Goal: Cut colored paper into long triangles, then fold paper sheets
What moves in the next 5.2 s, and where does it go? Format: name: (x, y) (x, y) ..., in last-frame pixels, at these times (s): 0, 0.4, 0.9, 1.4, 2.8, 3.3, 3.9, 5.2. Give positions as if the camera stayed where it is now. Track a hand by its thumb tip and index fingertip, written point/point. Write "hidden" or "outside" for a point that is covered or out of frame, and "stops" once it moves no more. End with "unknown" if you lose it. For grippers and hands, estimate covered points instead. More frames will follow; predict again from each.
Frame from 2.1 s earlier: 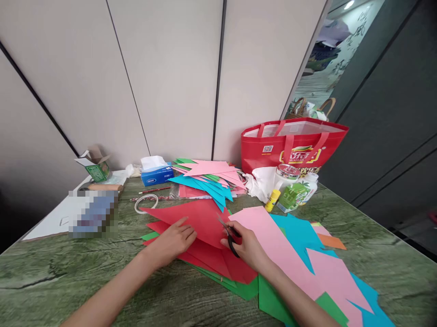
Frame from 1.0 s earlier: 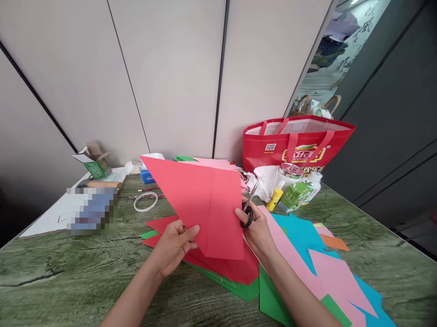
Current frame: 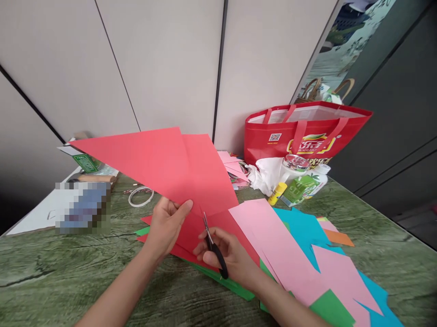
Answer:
pointed red paper sheet: (176, 169) (187, 174) (184, 178) (183, 177) (186, 179) (187, 179) (193, 191) (189, 187)
left hand: (194, 202)/(187, 197) (200, 206)/(191, 205) (200, 208)/(193, 207) (201, 209)/(194, 208) (201, 210)/(195, 206) (200, 210)/(193, 209) (203, 212)/(192, 221) (204, 214)/(194, 220)

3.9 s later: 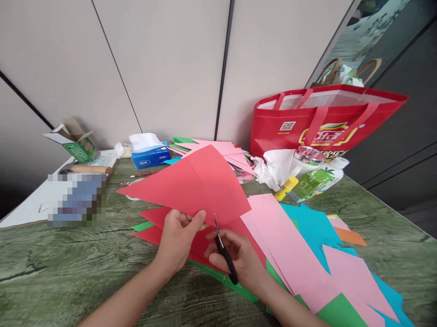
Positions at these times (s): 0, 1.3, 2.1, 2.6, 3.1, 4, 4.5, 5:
pointed red paper sheet: (195, 186) (190, 182) (179, 172) (183, 176) (183, 174) (183, 174) (168, 170) (182, 176)
left hand: (205, 210)/(193, 220) (207, 212)/(195, 218) (200, 205)/(194, 196) (203, 209)/(199, 200) (204, 208)/(201, 199) (205, 208)/(202, 199) (192, 198)/(186, 190) (195, 204)/(194, 193)
right hand: (208, 264)/(209, 242) (209, 256)/(209, 249) (206, 260)/(211, 241) (210, 254)/(217, 250) (209, 258)/(211, 244) (212, 247)/(212, 247) (216, 265)/(213, 239) (214, 260)/(206, 224)

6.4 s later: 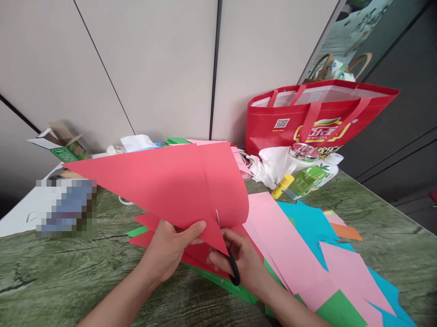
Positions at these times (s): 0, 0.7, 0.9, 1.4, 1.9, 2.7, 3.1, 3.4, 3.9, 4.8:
black-handled scissors: (229, 254) (229, 254) (230, 253) (228, 252) (230, 254) (231, 253) (230, 252) (232, 251) (232, 250) (233, 243)
pointed red paper sheet: (179, 186) (179, 186) (180, 186) (178, 187) (180, 192) (180, 192) (181, 193) (184, 196) stops
left hand: (207, 221)/(205, 214) (207, 223)/(204, 215) (207, 222)/(205, 215) (193, 208)/(187, 197) (197, 214)/(194, 209) (197, 215)/(195, 209) (202, 217)/(199, 207) (206, 221)/(202, 212) stops
right hand: (207, 266)/(209, 247) (206, 263)/(211, 250) (206, 258)/(210, 249) (208, 255)/(209, 251) (206, 267)/(210, 243) (208, 259)/(212, 248) (207, 265)/(211, 243) (208, 261)/(211, 237) (209, 264)/(211, 241) (208, 258)/(212, 229)

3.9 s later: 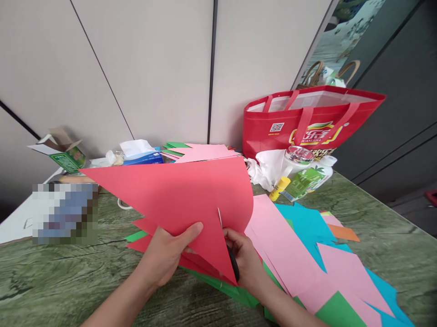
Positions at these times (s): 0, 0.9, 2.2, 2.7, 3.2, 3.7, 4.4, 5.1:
black-handled scissors: (230, 252) (231, 245) (228, 232) (231, 223) (236, 242) (236, 242) (230, 217) (236, 224)
pointed red paper sheet: (183, 200) (184, 201) (185, 203) (191, 206) (192, 207) (191, 208) (192, 209) (199, 216)
left hand: (204, 222)/(200, 215) (202, 221)/(198, 213) (204, 221)/(198, 213) (209, 227)/(204, 217) (211, 228)/(206, 220) (212, 229)/(207, 223) (191, 215)/(187, 203) (199, 221)/(193, 208)
right hand: (207, 266)/(209, 243) (206, 261)/(211, 231) (210, 256)/(212, 241) (211, 250)/(215, 230) (213, 250)/(217, 235) (214, 248)/(217, 236) (212, 249)/(215, 234) (217, 244)/(220, 229)

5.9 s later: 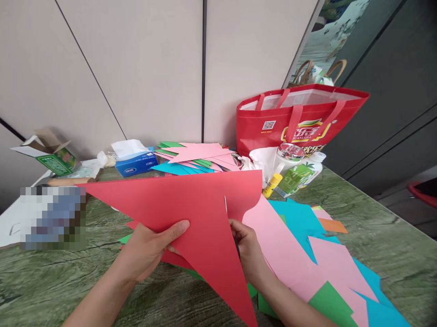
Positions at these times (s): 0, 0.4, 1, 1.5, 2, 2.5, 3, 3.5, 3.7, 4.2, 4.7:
black-handled scissors: (229, 221) (232, 219) (233, 222) (233, 225) (234, 227) (235, 229) (236, 225) (237, 226) (237, 228) (239, 226) (241, 227)
pointed red paper sheet: (191, 216) (197, 223) (199, 222) (199, 222) (199, 222) (200, 223) (201, 225) (202, 225) (202, 226) (204, 227) (205, 229)
left hand: (193, 220)/(189, 209) (197, 225)/(193, 217) (196, 226)/(193, 222) (196, 224)/(192, 218) (197, 226)/(192, 217) (196, 227)/(194, 218) (198, 229)/(196, 221) (199, 230)/(198, 222) (198, 230)/(197, 223) (199, 231)/(199, 224) (201, 234)/(201, 224)
right hand: (212, 239)/(211, 228) (212, 238)/(215, 221) (215, 235)/(215, 223) (212, 239)/(215, 221) (213, 241)/(217, 223) (215, 235)/(218, 225) (215, 235)/(220, 222) (216, 233)/(223, 223) (217, 234)/(223, 224) (218, 231)/(224, 220) (220, 230)/(226, 221)

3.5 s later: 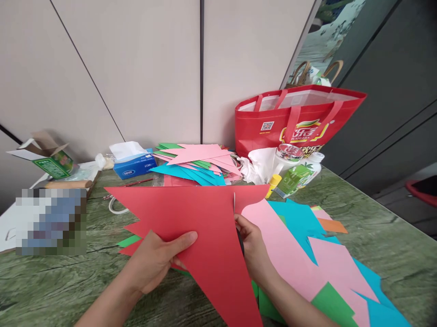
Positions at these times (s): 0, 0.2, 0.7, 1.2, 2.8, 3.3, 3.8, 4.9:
black-handled scissors: (238, 229) (238, 231) (239, 229) (241, 230) hidden (287, 214) (260, 212) (224, 221)
pointed red paper sheet: (202, 229) (202, 229) (204, 231) (205, 232) (197, 156) stops
red paper offcut strip: hidden hidden hidden hidden hidden (271, 238) (269, 246) (269, 246)
pointed red paper sheet: hidden hidden hidden hidden (190, 235) (193, 236) (188, 203) (170, 172)
left hand: (199, 233)/(197, 226) (198, 234)/(197, 226) (199, 235)/(199, 228) (201, 238)/(201, 228) (173, 264)/(182, 228) (146, 234)/(173, 220) (118, 217)/(160, 199) (187, 202)/(183, 201)

